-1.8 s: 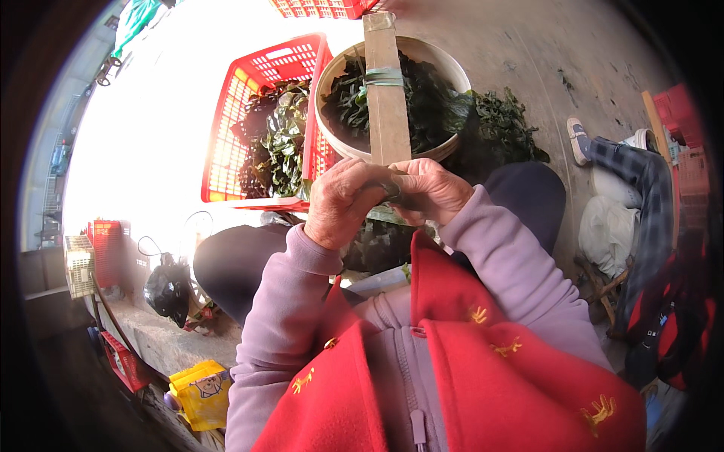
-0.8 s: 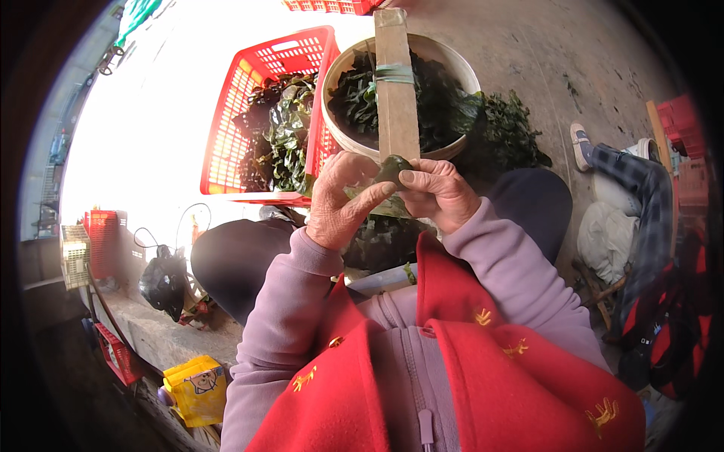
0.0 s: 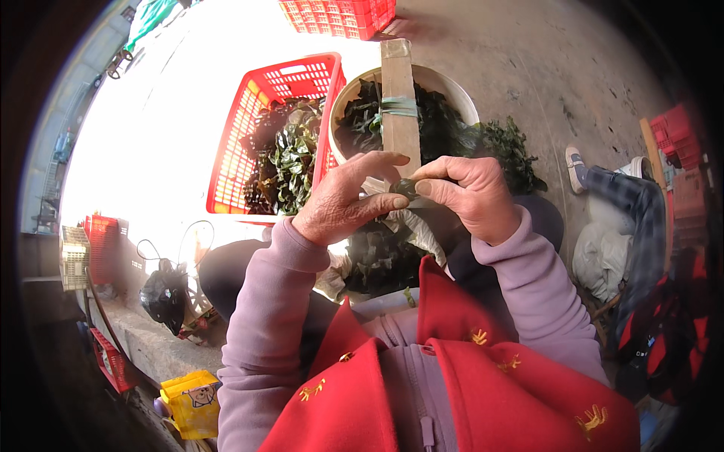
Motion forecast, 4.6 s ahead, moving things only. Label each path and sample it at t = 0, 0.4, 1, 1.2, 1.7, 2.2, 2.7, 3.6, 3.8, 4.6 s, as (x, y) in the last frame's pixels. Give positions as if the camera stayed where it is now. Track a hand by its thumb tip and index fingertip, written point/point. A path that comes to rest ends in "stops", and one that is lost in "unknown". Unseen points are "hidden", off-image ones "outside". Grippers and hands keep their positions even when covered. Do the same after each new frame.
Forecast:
long green kelp strip: (404, 192) (386, 155) (411, 188) (408, 180) (429, 181) (423, 193) (449, 200) (420, 160) (400, 152) (397, 156)
left hand: (400, 197)/(397, 171) (359, 166)/(360, 165) (364, 119)/(356, 118) (352, 115)/(348, 112) (363, 129)/(350, 124) (341, 195)/(335, 178) (430, 192)/(468, 228) (379, 158)/(376, 155) (366, 149)/(363, 143) (370, 172)/(376, 165)
right hand: (420, 186)/(414, 183) (412, 152)/(412, 152) (399, 105)/(406, 110) (403, 99)/(404, 108) (455, 111)/(452, 124) (485, 111)/(471, 122) (531, 162)/(514, 171) (474, 136)/(465, 133) (451, 140)/(445, 132) (414, 150)/(415, 142)

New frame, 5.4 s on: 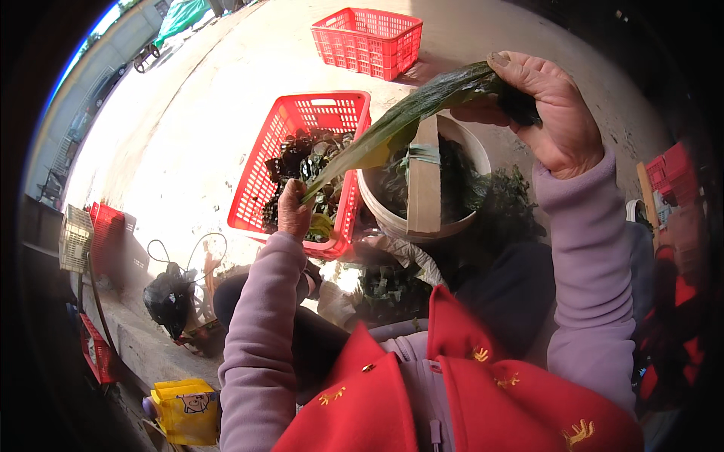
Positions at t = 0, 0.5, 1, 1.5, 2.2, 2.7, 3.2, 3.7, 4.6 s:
long green kelp strip: (396, 122) (387, 181) (428, 203) (436, 230) (399, 244) (388, 244) (390, 254) (395, 238) (426, 217)
left hand: (309, 191)/(301, 191) (322, 218)/(313, 210) (406, 193)/(438, 195) (416, 212)/(421, 208) (390, 254)/(395, 238) (392, 245)/(387, 237) (384, 238)/(381, 232) (390, 244)/(386, 234) (410, 214)/(412, 220)
right hand: (497, 54)/(473, 71) (440, 145)/(433, 155) (474, 186)/(469, 196) (483, 211)/(478, 212) (401, 240)/(398, 245) (404, 241)/(403, 252) (408, 238)/(411, 251) (408, 233)/(403, 241) (450, 206)/(448, 204)

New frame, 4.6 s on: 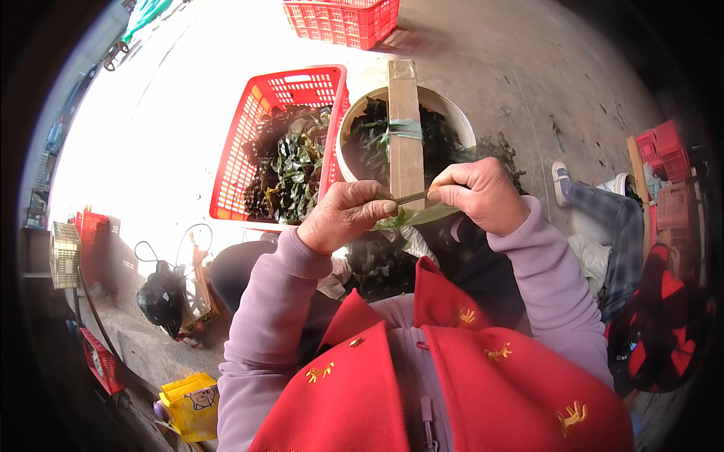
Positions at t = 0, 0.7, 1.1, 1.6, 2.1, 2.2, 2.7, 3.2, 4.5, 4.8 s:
long green kelp strip: (409, 203) (407, 125) (469, 139) (383, 142) (399, 187) (401, 192) (397, 206) (388, 212) (389, 123) (415, 115)
left hand: (392, 202)/(395, 206) (371, 139)/(363, 134) (442, 198)/(441, 178) (326, 156)/(327, 154) (362, 177)/(387, 169) (372, 178)/(387, 173) (386, 214)/(396, 198) (389, 216)/(385, 202) (366, 133)/(366, 122) (372, 149)/(371, 141)
right hand: (434, 192)/(432, 189) (414, 126)/(416, 137) (465, 134)/(456, 145) (477, 129)/(460, 125) (446, 175)/(424, 179) (445, 180)/(428, 178) (402, 195)/(390, 198) (397, 213)/(394, 220) (410, 123)/(414, 125) (424, 115)/(425, 123)

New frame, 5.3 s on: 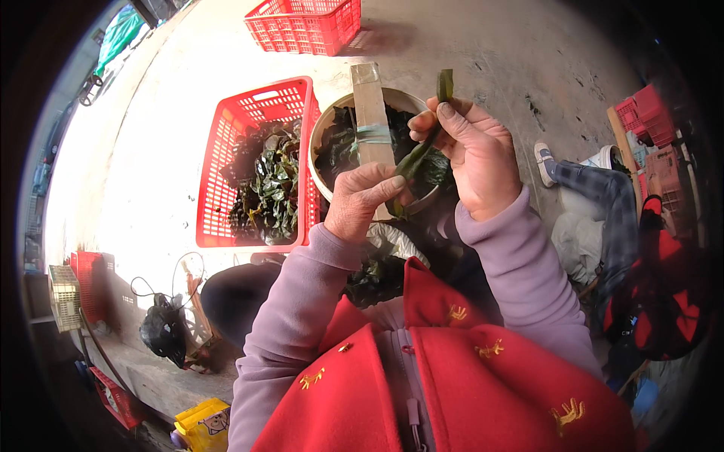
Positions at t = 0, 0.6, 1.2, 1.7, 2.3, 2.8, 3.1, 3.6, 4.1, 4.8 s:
long green kelp strip: (416, 156) (333, 188) (384, 205) (380, 242) (372, 222) (376, 216) (375, 205) (361, 146) (415, 161) (398, 199)
left hand: (398, 183)/(404, 182) (330, 205)/(357, 219) (385, 234)/(386, 232) (378, 238)/(374, 223) (363, 219)/(357, 211) (366, 221)/(366, 204) (329, 191)/(334, 189) (330, 155)/(333, 154) (343, 154)/(337, 139) (377, 181)/(393, 181)
right hand: (444, 105)/(427, 107) (376, 165)/(361, 170) (385, 201)/(374, 196) (380, 221)/(377, 231) (384, 217)/(377, 214) (386, 213)/(384, 198) (392, 211)/(390, 212) (389, 147)/(389, 150) (405, 111)/(403, 122) (448, 168)/(435, 178)

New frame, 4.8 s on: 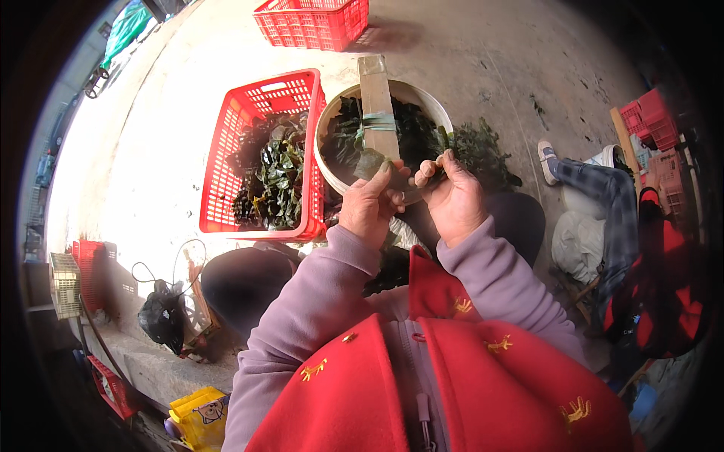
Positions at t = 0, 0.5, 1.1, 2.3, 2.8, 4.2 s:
long green kelp strip: (402, 181) (399, 184) (393, 193) (399, 201) (396, 180) hidden
left hand: (381, 163)/(397, 164) (393, 176)/(396, 178) (404, 205)/(403, 201) (395, 214)/(399, 194) (355, 172)/(360, 169) (373, 123)/(384, 122)
right hand: (450, 151)/(438, 160) (423, 183)/(418, 178) (402, 193)/(401, 184) (407, 196)/(393, 200) (434, 176)/(426, 171) (414, 176)/(411, 160)

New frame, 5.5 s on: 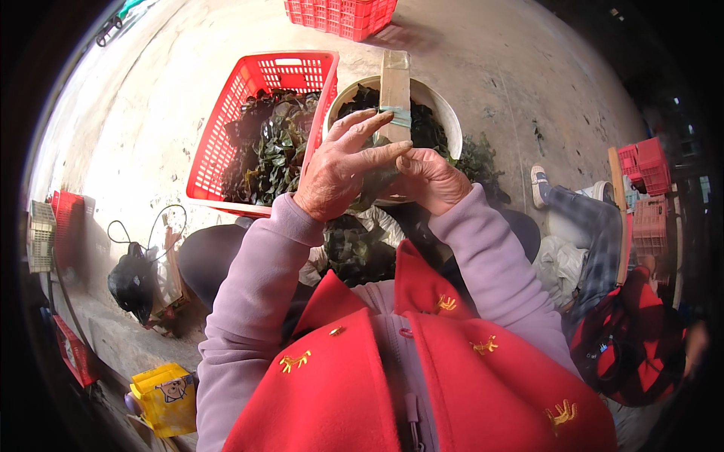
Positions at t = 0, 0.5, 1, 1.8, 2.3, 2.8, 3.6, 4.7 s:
wide green kelp strip: (379, 183) (386, 182) (383, 196) (377, 196) (363, 179) (400, 195) (390, 207) (384, 194)
left hand: (384, 167)/(406, 141) (375, 168)/(381, 167) (378, 186)/(376, 184) (351, 191)/(351, 191) (345, 175)/(376, 179) (379, 186)/(379, 186) (381, 208)/(390, 188) (389, 204)/(374, 192)
right hand: (402, 149)/(378, 154) (420, 167)/(414, 168) (395, 174)/(392, 184) (403, 191)/(392, 189) (380, 171)/(373, 188) (424, 181)/(420, 186) (390, 188)/(381, 192) (400, 187)/(392, 202)

